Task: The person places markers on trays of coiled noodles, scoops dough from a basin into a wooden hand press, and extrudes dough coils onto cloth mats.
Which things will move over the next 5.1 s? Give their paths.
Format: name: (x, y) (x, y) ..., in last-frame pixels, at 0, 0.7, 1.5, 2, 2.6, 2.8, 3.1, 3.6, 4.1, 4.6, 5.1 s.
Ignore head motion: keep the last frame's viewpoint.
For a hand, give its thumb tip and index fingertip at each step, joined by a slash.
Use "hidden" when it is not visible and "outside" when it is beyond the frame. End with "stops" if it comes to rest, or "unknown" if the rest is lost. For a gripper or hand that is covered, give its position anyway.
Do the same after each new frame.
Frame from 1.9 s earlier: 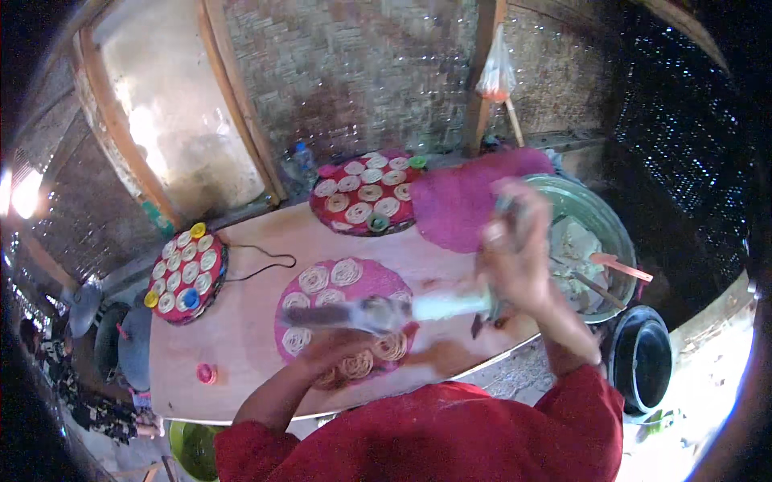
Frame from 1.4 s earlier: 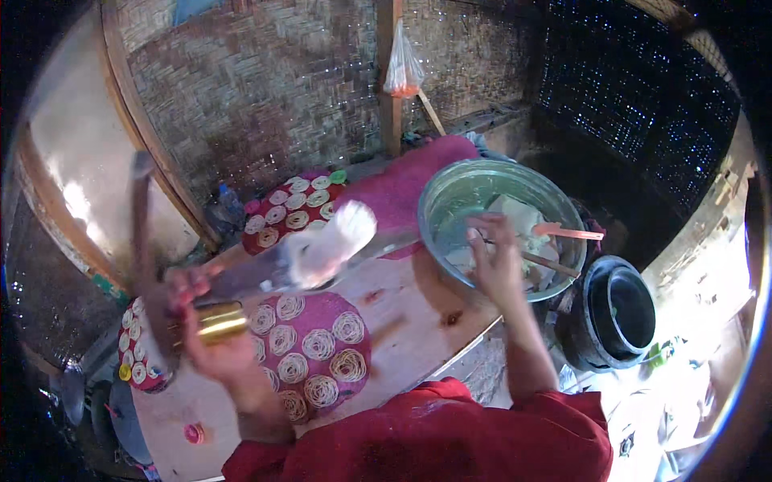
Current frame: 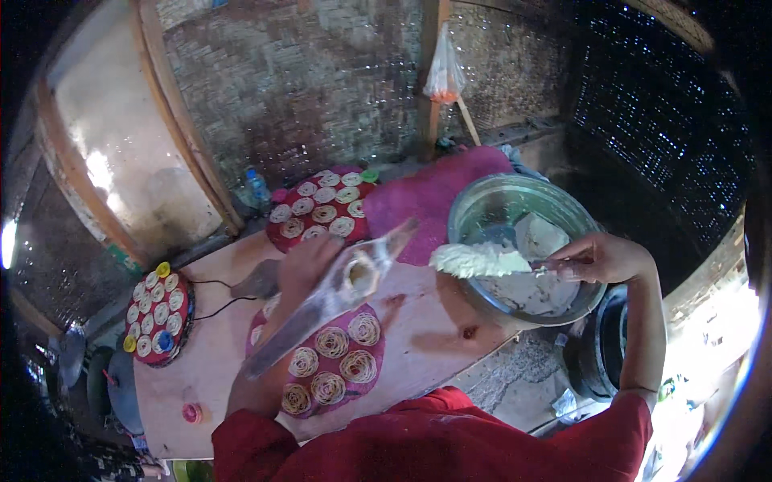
wooden press half with brass cylinder: (350, 283) (326, 269) (294, 258) (302, 256) (221, 236) (266, 249) (288, 317) (307, 337) (308, 295) (316, 287) (334, 284)
wooden press half with white plunger: (259, 282) (259, 282) (259, 282) (259, 282) (259, 282) (360, 345) (382, 275) (308, 294) (344, 295) (331, 264) (340, 262)
wooden-handled dough spatula: (513, 263) (388, 277) (353, 209) (363, 268) (535, 289) stops
left hand: (343, 270)/(335, 248) (342, 282)/(328, 254) (316, 249)/(308, 235) (319, 240)/(300, 221) (238, 250)/(238, 242) (277, 262)/(278, 254) (307, 325)/(293, 305) (342, 364)/(333, 330) (299, 295)/(294, 268) (260, 212)/(253, 214) (289, 227)/(294, 235)
right hand: (559, 272)/(547, 267) (448, 298)/(417, 271) (429, 274)/(400, 236) (403, 311)/(387, 279) (456, 314)/(450, 290) (397, 323)/(367, 359) (415, 281)/(385, 317) (352, 334)/(340, 273) (393, 362)/(384, 331) (372, 313)/(373, 303) (361, 286)/(373, 301)

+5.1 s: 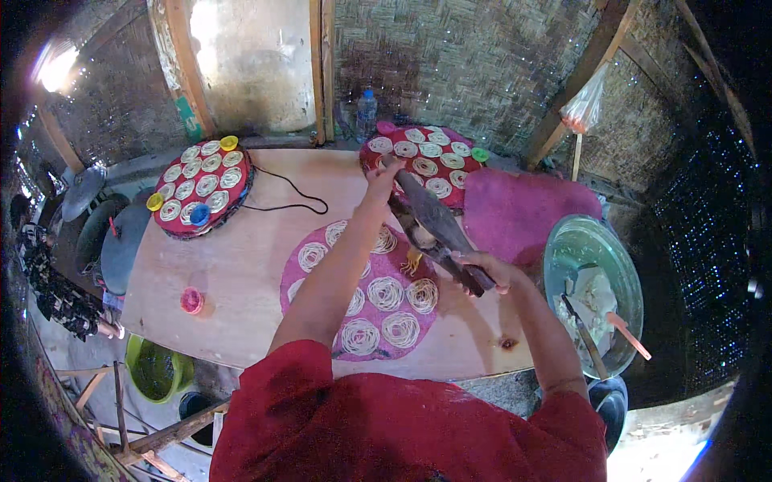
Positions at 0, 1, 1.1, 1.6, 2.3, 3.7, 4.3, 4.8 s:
wooden press half with brass cylinder: (420, 239) (429, 236) (429, 236) (416, 250) (290, 195) (200, 275) stops
wooden press half with white plunger: (434, 221) (444, 219) (444, 219) (428, 233) (308, 204) (210, 270) stops
round pink cloth mat: (519, 214) (519, 214) (519, 214) (519, 214) (519, 214) (517, 212) (483, 159) (359, 271)
left hand: (397, 162)/(396, 172) (405, 154)/(399, 156) (402, 152)/(395, 155) (391, 173)/(385, 179) (299, 162)/(256, 143) (182, 228)/(149, 218) (182, 222)/(152, 217) (188, 218)/(162, 204)
right hand: (456, 254)/(452, 273) (468, 257)/(465, 270) (466, 257)/(463, 268) (454, 270)/(454, 283) (432, 257)/(427, 246) (473, 246)/(481, 240) (492, 207)/(493, 194) (332, 330)/(321, 307)

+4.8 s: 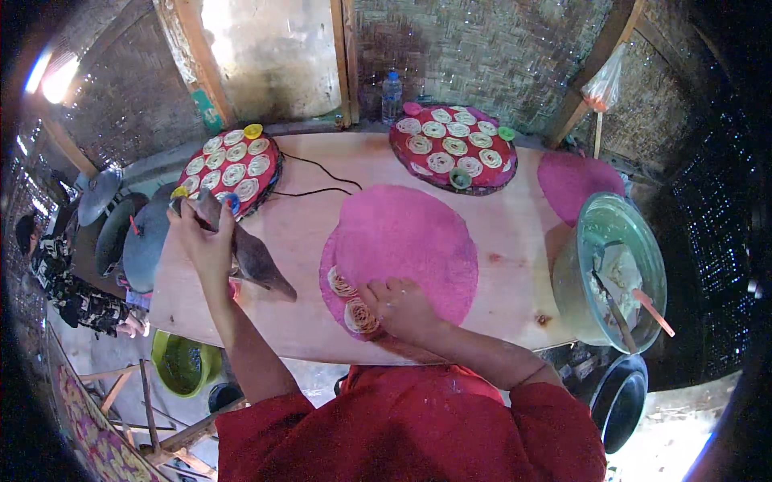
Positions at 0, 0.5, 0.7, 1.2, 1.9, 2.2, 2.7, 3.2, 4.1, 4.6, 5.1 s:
wooden press half with brass cylinder: (239, 268) (218, 281) (212, 284) (281, 212) (346, 203) (345, 197) (356, 202) (346, 199) (397, 176) (401, 183) (390, 184)
wooden press half with white plunger: (251, 255) (242, 270) (239, 272) (340, 199) (363, 184) (366, 180) (374, 186) (363, 185) (409, 166) (413, 173) (402, 177)
round pink cloth mat: (405, 251) (401, 272) stops
left hand: (227, 204)/(198, 191) (216, 227)/(183, 215) (220, 233)/(187, 223) (286, 118)/(257, 108) (318, 138)/(322, 151) (318, 137)/(325, 144) (326, 141)/(327, 153) (312, 141)/(313, 147) (360, 123)/(360, 127) (365, 136)/(364, 139) (359, 136)/(356, 139)
right hand: (379, 311)/(368, 289) (460, 297)/(461, 293) (498, 288)/(497, 283) (375, 283)/(381, 231) (382, 213)/(390, 223) (387, 208)/(402, 223) (393, 211)/(407, 223) (394, 200)/(407, 227) (435, 169)/(451, 201) (439, 177)/(459, 209) (438, 183)/(445, 212)

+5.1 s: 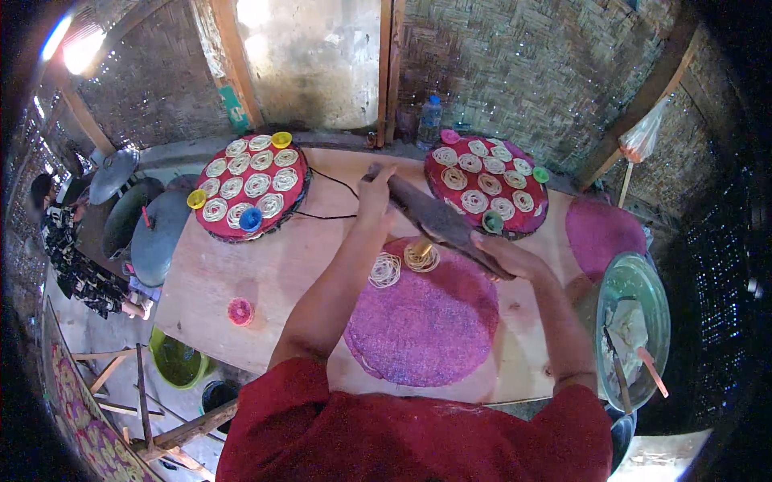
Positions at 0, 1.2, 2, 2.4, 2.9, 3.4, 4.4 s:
wooden press half with brass cylinder: (429, 234) (468, 240) (353, 227) (287, 327) (293, 312) (282, 312) (276, 308)
wooden press half with white plunger: (439, 221) (475, 227) (343, 224) (278, 321) (283, 309) (293, 306) (289, 307)
round pink cloth mat: (603, 235) (603, 235) (603, 235) (607, 237) (340, 148) (206, 278) (200, 295)
left hand: (398, 169)/(395, 172) (442, 172)/(439, 169) (300, 137)/(286, 114) (302, 256)/(285, 240) (261, 247)/(260, 228) (186, 323)/(177, 317) (333, 299)/(328, 304)
right hand: (476, 236)/(477, 263) (508, 242)/(510, 273) (535, 224)/(537, 227) (587, 248)/(593, 252) (330, 219)/(321, 199) (292, 382)/(277, 359) (489, 296)/(491, 297)

